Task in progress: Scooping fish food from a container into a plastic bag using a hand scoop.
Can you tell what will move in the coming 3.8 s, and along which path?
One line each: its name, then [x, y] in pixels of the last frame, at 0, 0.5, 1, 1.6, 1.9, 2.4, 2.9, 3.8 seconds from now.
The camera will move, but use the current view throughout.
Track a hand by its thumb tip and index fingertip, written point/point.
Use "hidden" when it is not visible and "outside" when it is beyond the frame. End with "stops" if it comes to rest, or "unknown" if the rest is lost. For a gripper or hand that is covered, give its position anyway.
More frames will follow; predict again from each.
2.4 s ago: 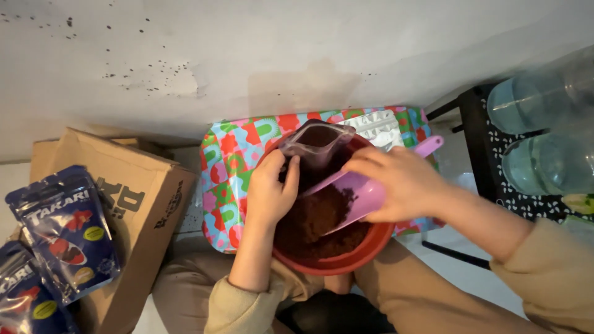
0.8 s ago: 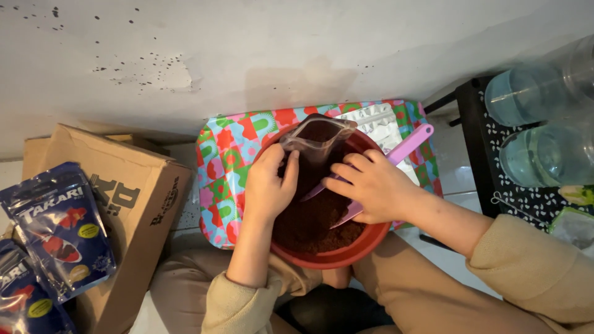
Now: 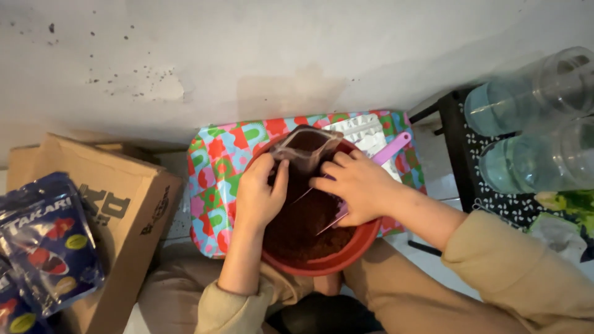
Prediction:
pink plastic scoop: [353, 184] [352, 180] [350, 178] [353, 180] [355, 179] [355, 173] [379, 158] [362, 170]
clear and silver zip pouch: [303, 156] [302, 157] [291, 146] [297, 149] stops
left hand: [286, 162]/[281, 173] [285, 165]/[280, 167] [285, 163]/[279, 165] stops
right hand: [337, 225]/[314, 184] [325, 235]/[309, 183] [322, 233]/[312, 182] [322, 235]/[310, 185] [326, 238]/[311, 187] [351, 211]/[315, 180] [376, 194]/[341, 157] [354, 194]/[317, 183]

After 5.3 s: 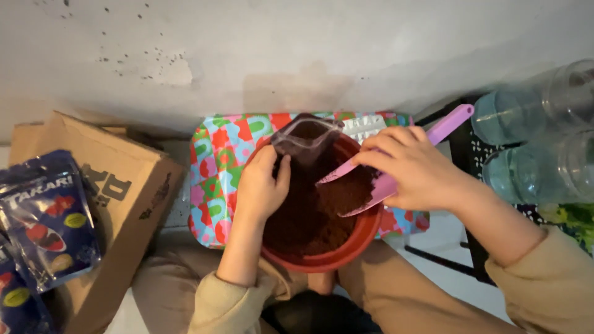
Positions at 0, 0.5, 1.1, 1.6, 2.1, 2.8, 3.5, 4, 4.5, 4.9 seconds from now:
pink plastic scoop: [392, 165] [367, 177] [353, 179] [360, 177] [386, 163] [367, 175] [368, 173] [376, 175] [383, 172] [355, 198]
right hand: [387, 199]/[356, 162] [357, 201]/[319, 183] [348, 213]/[317, 183] [348, 212]/[317, 182] [374, 199]/[344, 158] [347, 202]/[319, 181] [361, 206]/[344, 158] [366, 209]/[349, 161] [377, 206]/[354, 160] [358, 233]/[328, 185]

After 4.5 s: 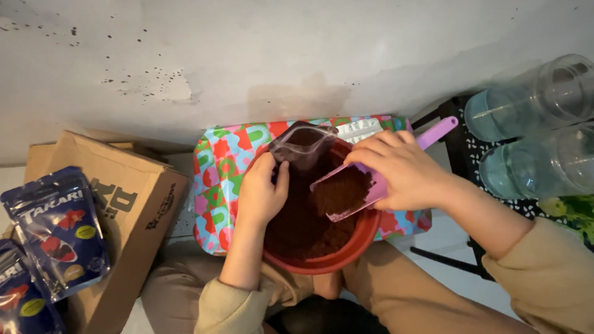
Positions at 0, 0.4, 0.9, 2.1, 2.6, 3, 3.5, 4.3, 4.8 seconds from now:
pink plastic scoop: [379, 173] [353, 200] [351, 199] [383, 183] [351, 227] [321, 226] [366, 183] [390, 169] [412, 146]
clear and silver zip pouch: [303, 151] [304, 156] [309, 167] [304, 159] [308, 160] [307, 159] [306, 158] [305, 160] [305, 176]
left hand: [287, 163]/[284, 163] [290, 162]/[286, 162] [291, 173]/[288, 163] [283, 172]/[286, 166] [287, 170]/[286, 166] [287, 168]/[282, 168] [289, 168]/[280, 171] [282, 169]/[276, 173] [284, 179]/[287, 177]
right hand: [375, 208]/[350, 163] [358, 236]/[326, 189] [352, 230]/[321, 188] [376, 204]/[338, 196] [333, 267]/[322, 210] [294, 252]/[310, 203] [356, 219]/[320, 183] [396, 198]/[362, 157] [401, 174]/[389, 127]

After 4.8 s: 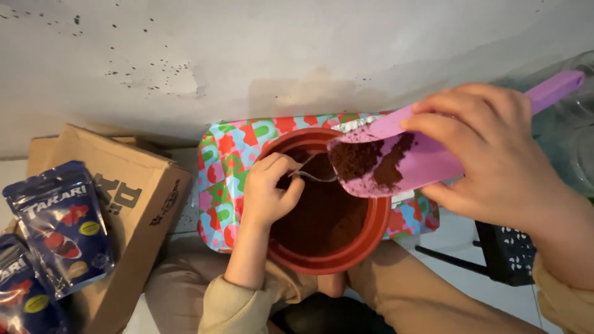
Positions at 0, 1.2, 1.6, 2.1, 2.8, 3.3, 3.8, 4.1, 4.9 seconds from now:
pink plastic scoop: [432, 144] [439, 130] [441, 130] [444, 130] [432, 124] [437, 122] [436, 124] [428, 121] [427, 119]
right hand: [419, 173]/[409, 124] [428, 149]/[410, 121] [420, 150]/[405, 131] [413, 141]/[396, 139] [408, 136]/[389, 147] [419, 141]/[397, 151] [418, 140]/[398, 154] [412, 144]/[389, 154] [400, 150]/[389, 159]

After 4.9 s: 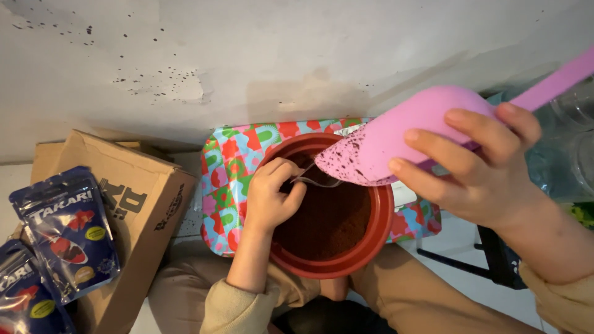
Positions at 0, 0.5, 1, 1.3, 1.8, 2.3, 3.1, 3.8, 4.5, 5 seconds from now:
pink plastic scoop: [434, 125] [434, 125] [437, 126] [435, 125] [437, 128] [439, 128] [435, 130] [436, 122] [378, 216] [371, 188]
clear and silver zip pouch: [318, 179] [318, 179] [317, 178] [318, 178] [316, 178] [319, 178] [318, 178] [322, 178] [330, 164] [336, 161]
left hand: [296, 182]/[298, 180] [296, 182]/[299, 180] [296, 182]/[298, 179] [296, 181]/[300, 179] [296, 181]/[301, 179] [298, 181]/[301, 177] [299, 181]/[301, 179] [298, 182]/[302, 178] [305, 169]/[306, 171] [306, 165]/[306, 165]
right hand: [407, 156]/[396, 164] [403, 156]/[392, 163] [406, 162]/[396, 166] [410, 157]/[394, 161] [408, 159]/[396, 166] [407, 172]/[391, 171] [413, 174]/[394, 177] [390, 144]/[398, 156] [353, 260]/[337, 200] [356, 186]/[357, 164]

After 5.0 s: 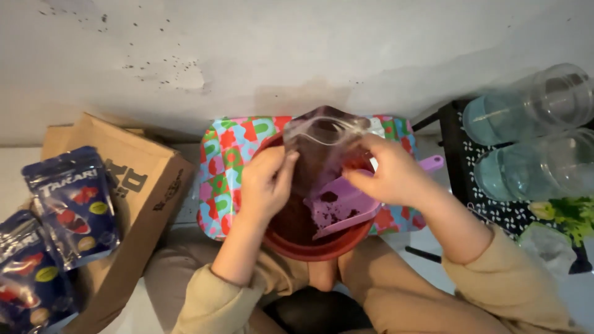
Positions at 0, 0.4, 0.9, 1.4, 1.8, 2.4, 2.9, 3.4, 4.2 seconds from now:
clear and silver zip pouch: [320, 151] [310, 156] [297, 164] [309, 168] [310, 169] [312, 175] [307, 172] [303, 169] [311, 178]
left hand: [293, 154]/[293, 154] [283, 152]/[292, 147] [303, 169]/[286, 155] [293, 165]/[295, 166] [284, 163]/[290, 171] [312, 167]/[303, 162] [305, 163]/[296, 159] [300, 157]/[293, 164] [287, 162]/[294, 173]
right hand: [338, 175]/[340, 155] [307, 166]/[314, 143] [305, 158]/[300, 158] [323, 158]/[330, 189] [333, 158]/[340, 186] [318, 178]/[316, 183] [315, 192]/[321, 172] [319, 171]/[321, 172] [326, 167]/[334, 185]

